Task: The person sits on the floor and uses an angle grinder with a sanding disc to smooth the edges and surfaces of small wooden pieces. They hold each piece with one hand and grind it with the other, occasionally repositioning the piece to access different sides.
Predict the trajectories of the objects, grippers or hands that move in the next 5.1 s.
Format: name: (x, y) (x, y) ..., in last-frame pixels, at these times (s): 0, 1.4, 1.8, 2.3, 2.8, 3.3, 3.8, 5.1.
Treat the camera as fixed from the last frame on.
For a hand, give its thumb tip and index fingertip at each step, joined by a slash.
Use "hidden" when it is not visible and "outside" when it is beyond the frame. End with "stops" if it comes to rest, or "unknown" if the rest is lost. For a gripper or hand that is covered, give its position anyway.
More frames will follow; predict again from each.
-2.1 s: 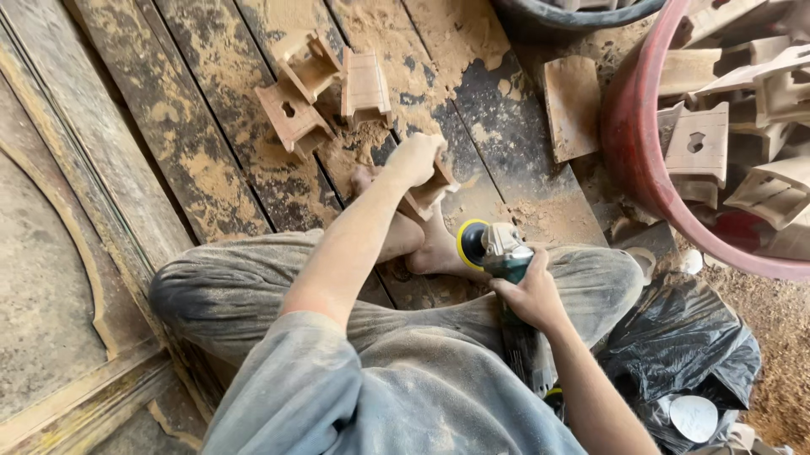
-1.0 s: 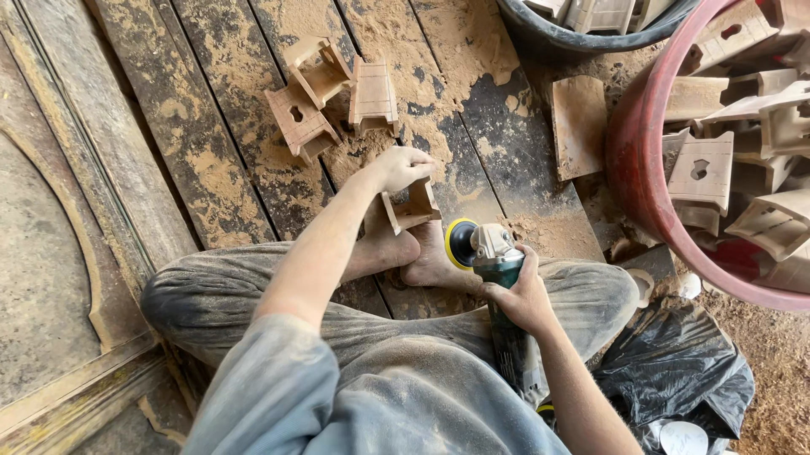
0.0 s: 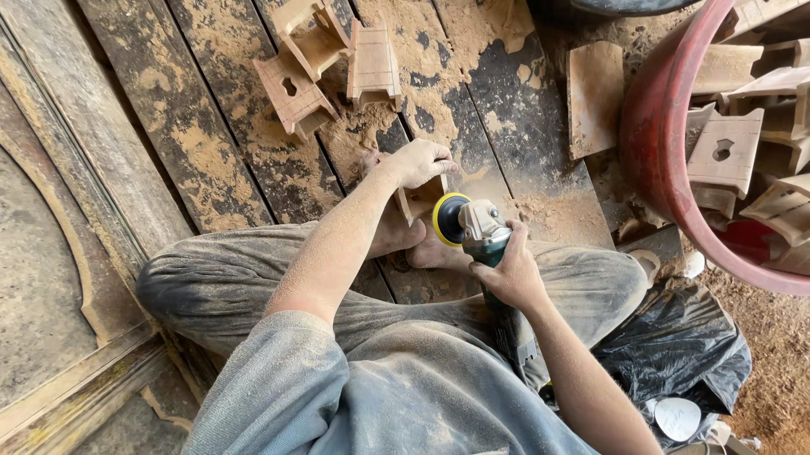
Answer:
angle grinder with yellow sanding disc: (491, 249) (501, 248) (496, 245) (496, 246) (515, 260) (508, 269) (483, 260) (483, 259)
small hollow carved wooden piece: (421, 195) (425, 198) (424, 198) (424, 198) (425, 193) (434, 189) stops
right hand: (473, 262)/(507, 223) (485, 259)/(519, 226) (481, 260)/(515, 224) (478, 260)/(514, 224) (495, 274)/(536, 241) (488, 282)/(522, 242) (466, 275)/(496, 233) (466, 272)/(497, 234)

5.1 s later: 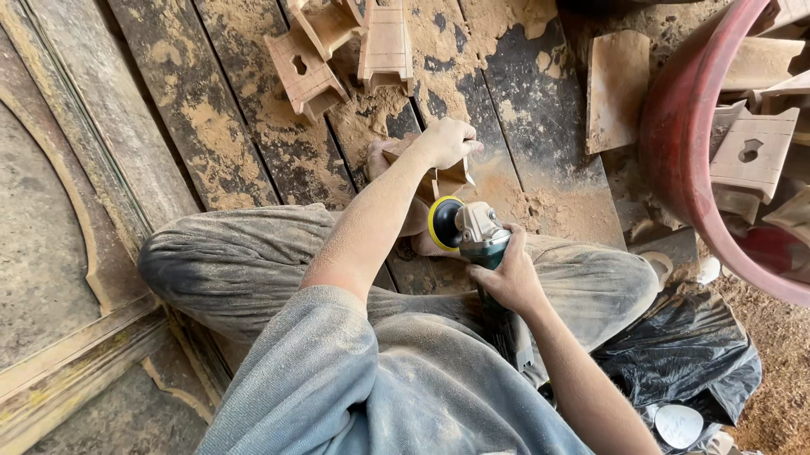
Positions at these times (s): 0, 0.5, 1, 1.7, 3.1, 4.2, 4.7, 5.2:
angle grinder with yellow sanding disc: (487, 250) (490, 251) (491, 248) (539, 270) (522, 262) (516, 247) (497, 238) (499, 240)
small hollow carved wooden piece: (444, 174) (444, 176) (444, 176) (417, 124) (419, 174) (425, 181) stops
left hand: (479, 147)/(469, 153) (479, 149)/(470, 155) (478, 148)/(469, 155) (417, 111)/(420, 69) (416, 130)/(408, 137) (457, 152)/(452, 157) stops
right hand: (469, 263)/(503, 226) (471, 264)/(505, 226) (475, 263)/(509, 226) (513, 280)/(559, 246) (501, 274)/(542, 240) (498, 259)/(535, 224) (478, 250)/(512, 209) (483, 252)/(518, 216)

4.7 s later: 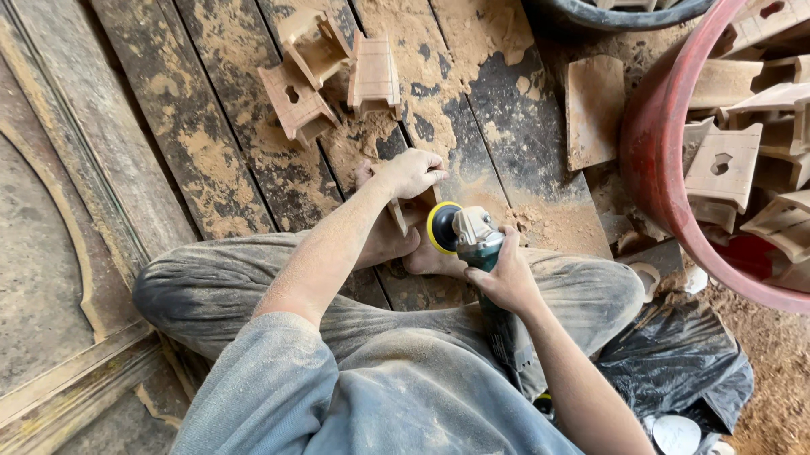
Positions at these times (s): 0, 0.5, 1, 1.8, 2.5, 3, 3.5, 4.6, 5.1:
angle grinder with yellow sanding disc: (485, 254) (487, 256) (486, 257) (488, 253) (491, 256) (517, 262) (477, 264) (475, 264) (491, 265)
small hollow carved wooden piece: (413, 205) (415, 205) (417, 206) (417, 206) (418, 204) (424, 193) (430, 189) stops
left hand: (447, 177)/(442, 181) (447, 176)/(442, 181) (449, 178)/(444, 185) (448, 179)/(444, 184) (455, 180)/(445, 184) (455, 159)/(450, 169) (458, 159)/(451, 168) stops
right hand: (467, 266)/(498, 225) (472, 268)/(505, 233) (468, 268)/(501, 232) (474, 267)/(506, 235) (474, 267)/(509, 235) (499, 272)/(539, 242) (460, 280)/(490, 237) (459, 279)/(490, 240) (475, 279)/(508, 245)

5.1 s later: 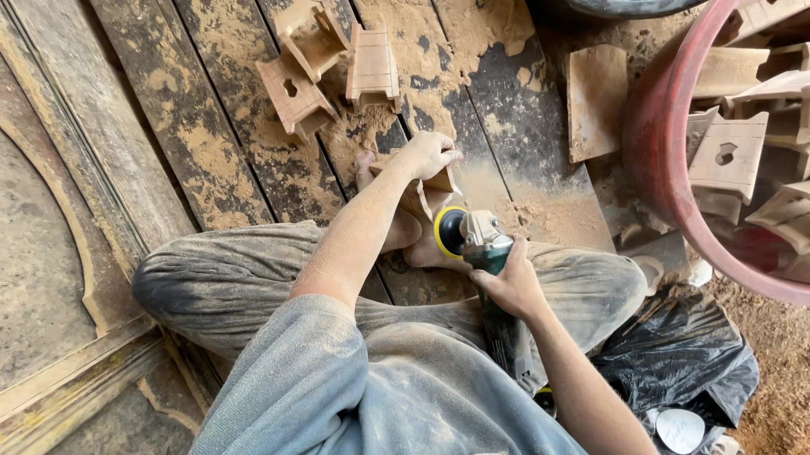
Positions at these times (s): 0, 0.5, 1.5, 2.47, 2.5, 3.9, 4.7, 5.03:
angle grinder with yellow sanding disc: (490, 258) (483, 259) (480, 256) (515, 273) (515, 272) (540, 282) (522, 258) (511, 239)
small hollow carved wooden piece: (430, 187) (431, 189) (428, 189) (410, 174) (411, 175) (426, 177) (416, 166) (416, 161)
left hand: (460, 156)/(451, 164) (460, 159)/(452, 166) (457, 156)/(449, 165) (401, 172)/(390, 147) (402, 172)/(391, 148) (436, 203)/(422, 146) (420, 197)/(408, 135) (417, 192)/(410, 127)
right hand: (474, 272)/(507, 238) (468, 273)/(499, 239) (464, 270)/(497, 234) (495, 284)/(536, 250) (495, 283)/(535, 249) (518, 291)/(567, 261) (502, 268)/(542, 234) (492, 248)/(531, 213)

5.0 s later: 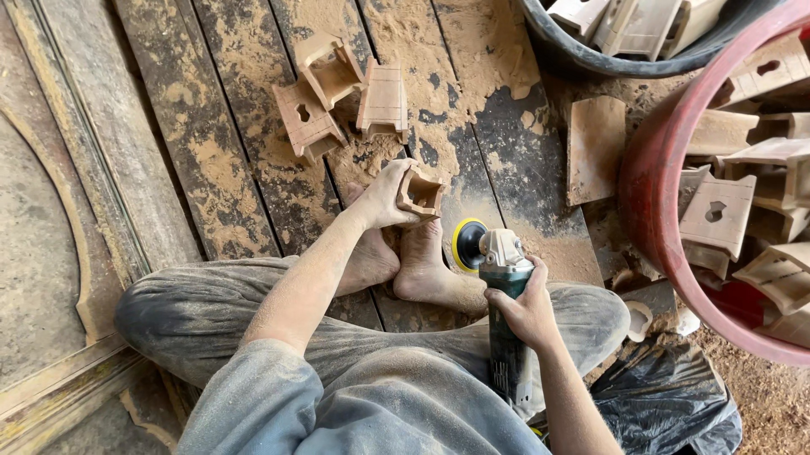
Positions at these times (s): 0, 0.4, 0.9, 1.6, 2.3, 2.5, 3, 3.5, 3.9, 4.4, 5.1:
angle grinder with yellow sanding disc: (506, 279) (497, 270) (475, 265) (495, 270) (498, 242) (479, 231) (506, 233) (513, 243) (554, 288) (556, 297) (500, 276)
small hollow carved wooden piece: (419, 195) (413, 193) (421, 195) (422, 199) (423, 197) (419, 196) (424, 196) (423, 196) (417, 214) (417, 241) (421, 201)
left hand: (418, 224)/(415, 162) (417, 224)/(405, 165) (416, 221)/(418, 169) (418, 228)/(419, 170) (419, 227)/(422, 168) (416, 229)/(422, 168) (418, 226)/(422, 168) (422, 225)/(425, 165) (442, 246)/(448, 217) (435, 257)/(442, 214) (422, 233)/(415, 177)
right hand: (488, 287)/(527, 255) (480, 279)/(518, 245) (454, 279)/(489, 241) (478, 281)/(515, 250) (479, 251)/(520, 223) (461, 243)/(499, 209) (488, 241)/(527, 217) (493, 253)/(536, 227) (534, 287)/(581, 275) (536, 298)/(585, 282) (481, 287)/(519, 251)

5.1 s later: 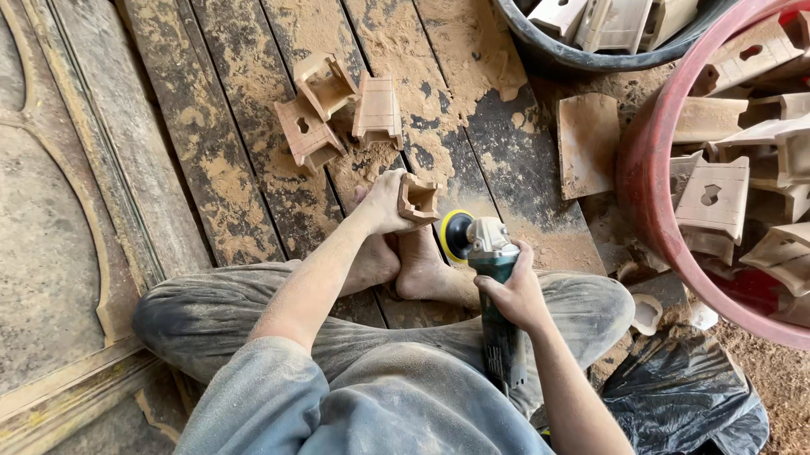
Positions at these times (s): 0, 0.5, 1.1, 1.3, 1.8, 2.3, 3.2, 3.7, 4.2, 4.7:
angle grinder with yellow sanding disc: (495, 265) (475, 254) (480, 252) (480, 252) (473, 220) (483, 224) (514, 244) (531, 259) (548, 261) (542, 273)
small hollow carved wooden piece: (416, 200) (420, 201) (417, 201) (418, 202) (411, 204) (419, 205) (391, 180) (252, 177) (246, 168) (246, 168)
small hollow carved wooden piece: (325, 85) (325, 85) (325, 85) (325, 85) (325, 85) (325, 85) (325, 85) (325, 85) (330, 82) (395, 182)
left hand: (419, 230)/(410, 177) (416, 227)/(410, 178) (419, 231)/(409, 176) (418, 229)/(410, 177) (420, 229)/(416, 175) (419, 230)/(413, 177) (404, 196)/(383, 155) (258, 164)/(204, 148) (302, 69)/(306, 78) (383, 160)/(386, 165)
right hand: (476, 276)/(513, 241) (456, 263)/(490, 227) (465, 263)/(500, 230) (463, 263)/(497, 231) (456, 233)/(491, 199) (467, 236)/(501, 206) (493, 248)/(536, 229) (511, 265)/(548, 245) (532, 267)/(542, 250) (526, 283)/(531, 262)

